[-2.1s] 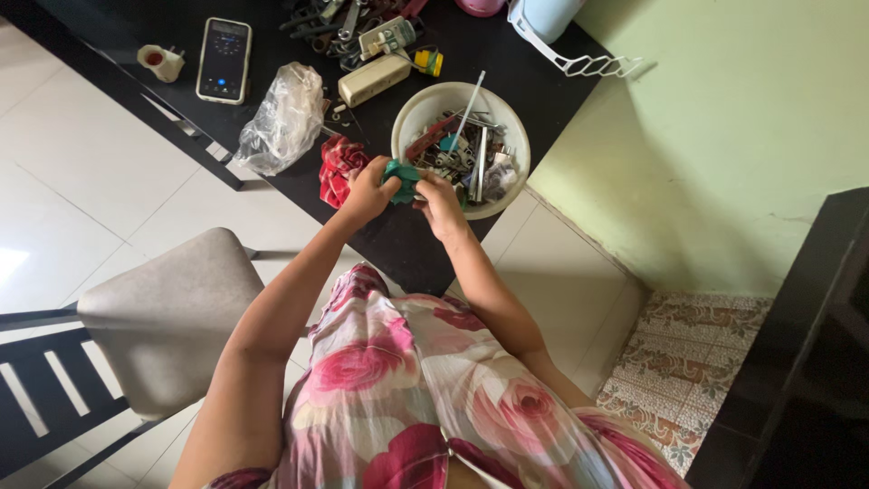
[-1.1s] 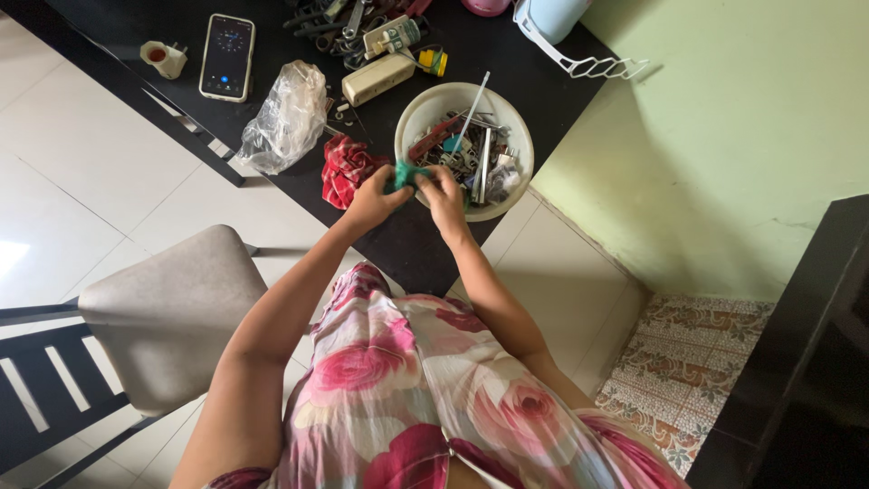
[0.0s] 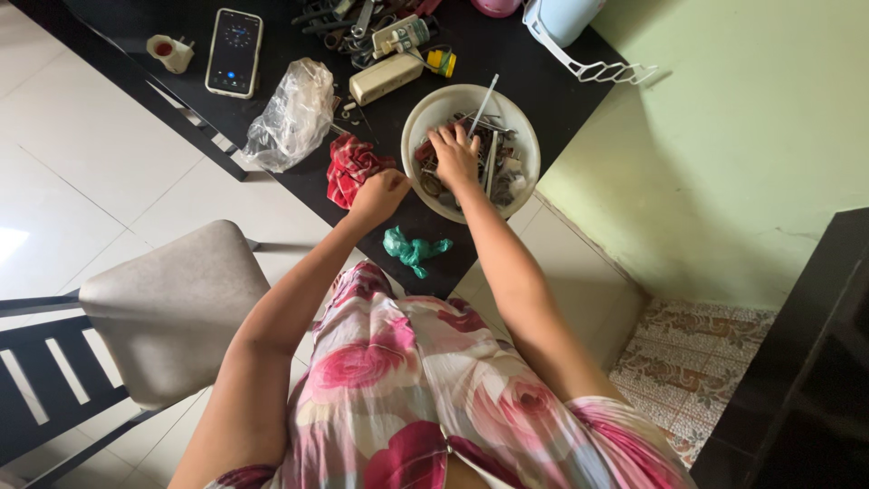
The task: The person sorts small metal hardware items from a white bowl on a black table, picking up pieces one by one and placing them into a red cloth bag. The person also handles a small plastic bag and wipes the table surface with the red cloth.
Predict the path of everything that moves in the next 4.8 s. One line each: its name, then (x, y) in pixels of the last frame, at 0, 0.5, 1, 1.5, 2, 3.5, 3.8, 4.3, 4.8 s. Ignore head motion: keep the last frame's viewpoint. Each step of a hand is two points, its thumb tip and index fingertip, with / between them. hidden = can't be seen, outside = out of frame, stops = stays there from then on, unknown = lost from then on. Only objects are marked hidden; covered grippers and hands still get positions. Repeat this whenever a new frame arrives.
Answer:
red utility knife: (429, 145) (451, 130) (442, 141) (422, 129) (357, 129) (320, 113) stops
small red-handled screwdriver: hidden hidden hidden hidden hidden hidden (420, 170) (407, 195) (426, 222)
left hand: (409, 182)/(404, 183) (415, 161)/(416, 149) (435, 182)/(440, 163) (417, 161)/(414, 171) (365, 157)/(363, 159) (401, 165)/(403, 159) (412, 148)/(426, 152) (392, 197)/(400, 195) (408, 223)/(411, 220)
right hand: (446, 157)/(431, 132) (451, 127)/(447, 129) (449, 136)/(440, 139) (425, 151)/(412, 143) (390, 163)/(378, 159) (468, 139)/(468, 137) (441, 160)/(431, 148) (473, 154)/(472, 140) (438, 176)/(434, 171)

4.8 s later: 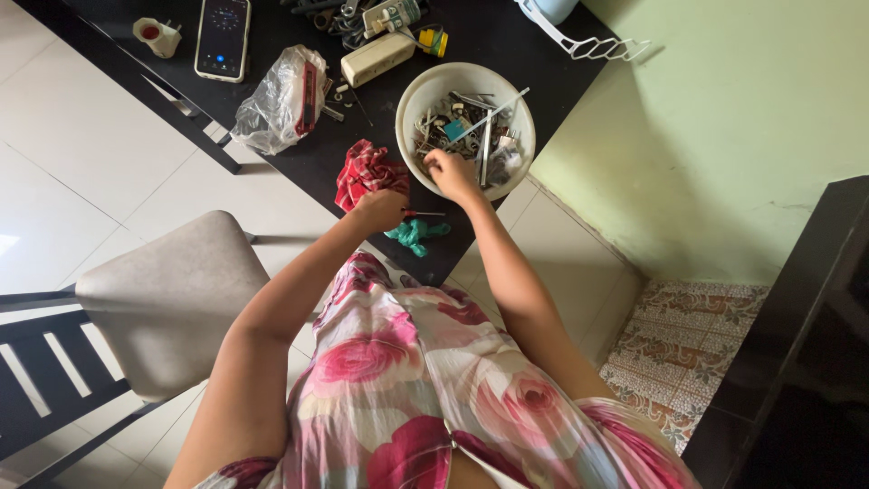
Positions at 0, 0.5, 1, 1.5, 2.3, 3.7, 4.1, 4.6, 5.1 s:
yellowish tape roll: hidden (436, 140) (414, 145) (331, 126) (334, 139) stops
thin translucent stick: (492, 114) (492, 114) (492, 114) (492, 114) (473, 98) (414, 199) (405, 215) (419, 222) (419, 222)
small gray tape roll: hidden hidden hidden (457, 186) (457, 186) (457, 186) (458, 171) (439, 140) (431, 140)
left hand: (401, 214)/(404, 212) (404, 152)/(410, 146) (403, 142)/(403, 142) (322, 127)/(326, 129) (411, 136)/(421, 123) (389, 199)/(398, 196) (403, 194)/(406, 184) (442, 161)/(432, 129) (429, 141)/(423, 130)
right hand: (430, 166)/(425, 161) (455, 142)/(458, 125) (433, 136)/(436, 125) (418, 162)/(413, 157) (461, 115)/(462, 107) (465, 143)/(468, 143) (451, 176)/(454, 163) (455, 147)/(456, 128) (455, 141)/(456, 128)

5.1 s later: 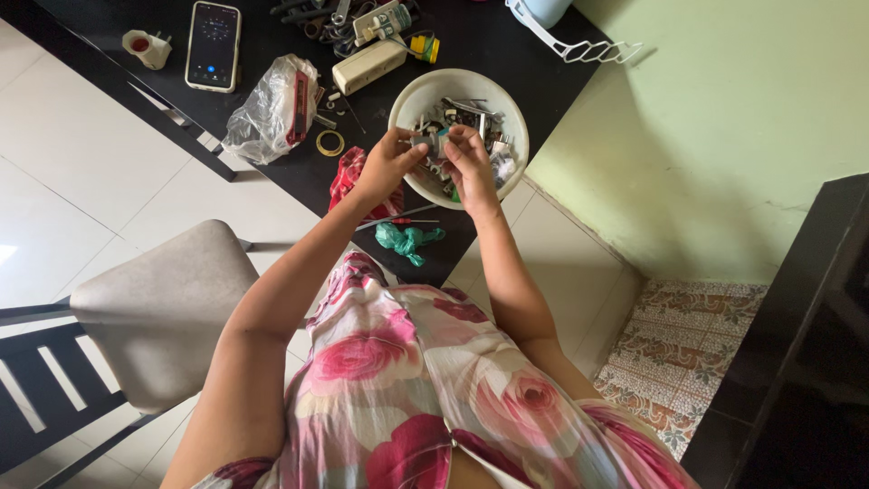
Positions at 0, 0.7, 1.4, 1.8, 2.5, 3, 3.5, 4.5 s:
small gray tape roll: (426, 144) (407, 183) (413, 198) (416, 204) stops
small clear bag of hardware: (502, 167) (502, 167) (495, 163) (496, 167) (452, 135) (450, 130) (445, 140) (395, 206)
left hand: (425, 145)/(418, 134) (410, 186)/(397, 168) (411, 207)/(401, 200) (406, 200)/(392, 198) (437, 132)/(438, 129) (426, 127)/(436, 129) (423, 119)/(432, 126) (396, 190)/(400, 188)
right hand: (451, 145)/(452, 132) (456, 147)/(454, 142) (494, 163)/(500, 154) (500, 169)/(507, 157) (479, 128)/(487, 97) (473, 129)/(480, 109) (474, 141)/(474, 113) (489, 157)/(491, 148)

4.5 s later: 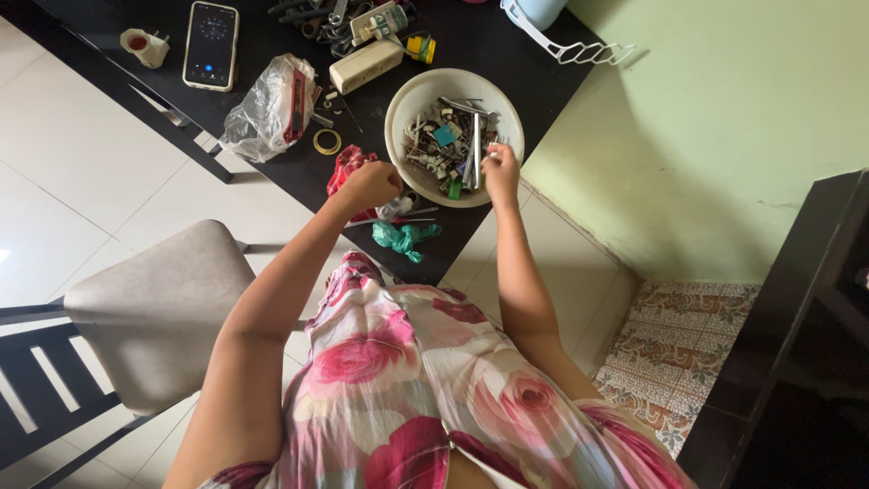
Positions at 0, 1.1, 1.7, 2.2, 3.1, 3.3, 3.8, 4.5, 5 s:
metal socket wrench: (475, 151) (463, 138) (399, 153) (372, 142) (407, 164) (410, 167) (402, 171) stops
small white plastic block: (493, 149) (493, 149) (493, 149) (493, 149) (493, 149) (493, 149) (493, 149) (508, 139) (464, 132)
long white bar: hidden hidden (535, 120) (535, 120) (535, 120) (535, 120) (535, 120) (535, 120) (508, 142)
white bowl of hardware: (455, 137) (455, 137) (455, 137) (457, 142) (493, 109) (496, 108) (483, 129) (473, 138) (473, 138)
left hand: (393, 190)/(397, 188) (421, 149)/(427, 139) (398, 137)/(396, 135) (372, 122)/(376, 128) (412, 157)/(410, 157) (417, 158)/(419, 157) (407, 159)/(409, 155) (407, 137)/(401, 114) (464, 151)/(465, 116)
right hand: (486, 157)/(488, 148) (470, 171)/(467, 150) (425, 190)/(414, 166) (432, 204)/(433, 188) (462, 168)/(471, 152) (465, 167)/(470, 154) (447, 177)/(450, 172) (491, 146)/(508, 122) (493, 122)/(475, 113)

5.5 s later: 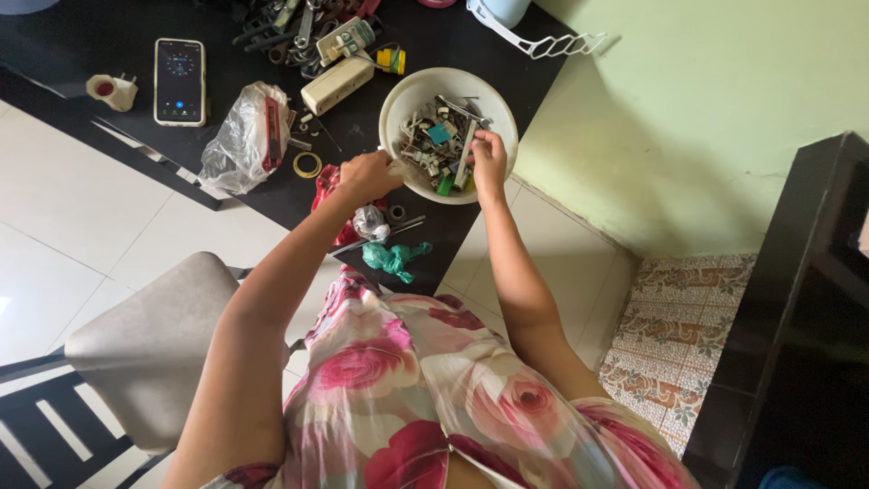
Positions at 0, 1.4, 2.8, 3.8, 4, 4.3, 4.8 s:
small white plastic block: (401, 170) (392, 197) stops
long white bar: (464, 153) (448, 123) (394, 139) (263, 120) (266, 122) (259, 115) (256, 130)
small blue-purple case: (476, 132) (476, 132) (476, 132) (476, 132) (476, 132) (476, 132) (453, 166)
left hand: (402, 180)/(388, 167) (424, 141)/(421, 136) (376, 98)/(358, 77) (269, 144)/(265, 134) (270, 144)/(266, 133) (279, 145)/(269, 122) (381, 153)/(382, 127)
right hand: (476, 138)/(476, 131) (451, 151)/(449, 132) (417, 172)/(422, 168) (365, 178)/(361, 171) (377, 177)/(373, 171) (426, 165)/(422, 161) (467, 176)/(463, 160)

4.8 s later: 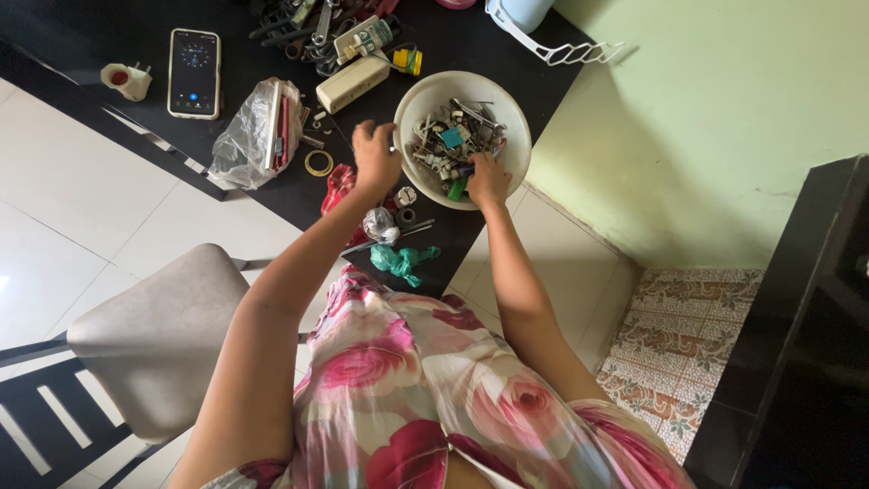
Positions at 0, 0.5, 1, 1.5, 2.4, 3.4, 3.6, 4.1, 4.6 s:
small blue-purple case: (466, 170) (456, 153) (439, 154) (416, 133) (387, 121) (377, 130) (379, 132) (377, 138) (272, 124)
left hand: (391, 153)/(393, 127) (418, 162)/(424, 149) (434, 144)/(430, 143) (414, 129)/(413, 115) (381, 94)/(398, 109) (366, 99)/(388, 123) (368, 103)/(388, 124) (364, 119)/(383, 134) (286, 137)/(268, 117)
right hand: (475, 178)/(472, 162) (459, 168)/(463, 156) (455, 153)/(453, 144) (453, 155)/(454, 147) (433, 156)/(430, 150) (424, 161)/(421, 156) (423, 161)/(421, 155) (420, 162)/(418, 156) (404, 154)/(400, 145)

